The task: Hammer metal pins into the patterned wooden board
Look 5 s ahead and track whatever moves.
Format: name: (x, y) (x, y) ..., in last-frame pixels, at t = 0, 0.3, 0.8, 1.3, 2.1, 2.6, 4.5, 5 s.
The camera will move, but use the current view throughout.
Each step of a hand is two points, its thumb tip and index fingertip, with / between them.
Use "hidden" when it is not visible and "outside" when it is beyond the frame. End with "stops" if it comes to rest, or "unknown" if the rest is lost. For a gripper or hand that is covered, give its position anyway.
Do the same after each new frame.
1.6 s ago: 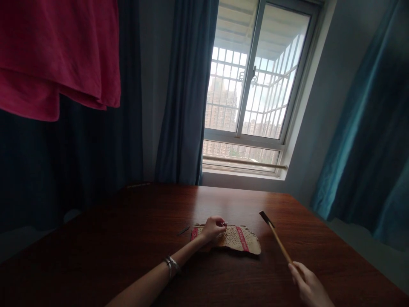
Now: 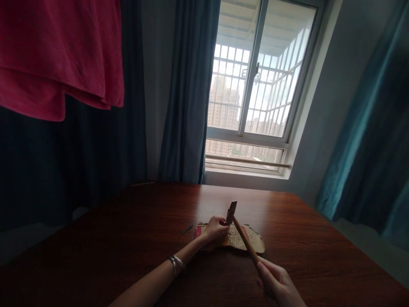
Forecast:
hammer with wooden handle: (246, 240) (247, 242) (250, 237) (249, 240) (250, 237) (262, 233) (277, 247) (277, 247)
left hand: (228, 227)/(229, 226) (228, 227)/(229, 227) (229, 227)/(230, 226) (229, 226)/(230, 227) (228, 227)/(229, 226) (228, 227)/(229, 226) (191, 222)/(189, 219) (192, 229)/(188, 221)
right hand: (258, 261)/(250, 259) (259, 263)/(250, 260) (261, 261)/(252, 258) (260, 262)/(251, 261) (260, 260)/(251, 262) (270, 257)/(266, 246) (284, 259)/(284, 256) (286, 261)/(285, 260)

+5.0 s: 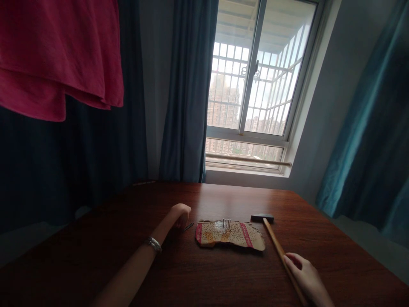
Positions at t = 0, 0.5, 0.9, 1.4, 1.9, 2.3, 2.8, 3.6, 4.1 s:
thin metal pin: (189, 224) (189, 223) (215, 204) (228, 211) (236, 217) (232, 221) stops
left hand: (193, 227)/(189, 219) (187, 221)/(187, 218) (213, 208)/(213, 208) (228, 217)/(227, 218) (225, 216)/(224, 209) (223, 222)/(226, 212) (223, 223)/(226, 215) (234, 225)/(234, 220) (234, 225)/(233, 223)
right hand: (286, 257)/(285, 257) (286, 254)/(285, 255) (257, 227)/(253, 224) (230, 213)/(228, 212) (237, 215)/(235, 212) (233, 221)/(230, 217) (233, 222)/(230, 220) (233, 225)/(231, 227) (232, 225)/(231, 226)

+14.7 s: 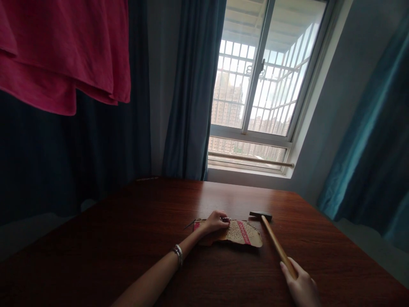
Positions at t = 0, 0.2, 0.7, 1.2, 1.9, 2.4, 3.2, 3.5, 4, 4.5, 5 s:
thin metal pin: hidden hidden (192, 222) (192, 222) (194, 215) (218, 208) (239, 216) (233, 221) stops
left hand: (229, 224)/(229, 223) (231, 221)/(231, 215) (202, 204)/(199, 205) (192, 226)/(190, 220) (188, 217)/(188, 214) (212, 213)/(212, 213) (227, 204)/(229, 204) (228, 210)/(230, 209) (232, 222)/(233, 218) stops
right hand: (284, 262)/(286, 259) (285, 264)/(286, 259) (287, 267)/(288, 260) (287, 269)/(289, 262) (285, 267)/(289, 260) (269, 252)/(264, 243) (239, 216)/(236, 216) (235, 219)/(233, 218) (235, 222)/(231, 220) (234, 223)/(230, 225) (234, 223)/(229, 225)

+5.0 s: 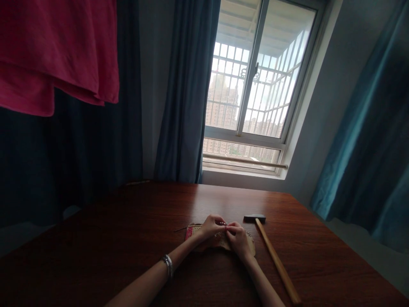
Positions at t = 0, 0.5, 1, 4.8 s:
right hand: (228, 229)/(223, 231) (255, 232)/(253, 224) (274, 263)/(276, 256) unknown

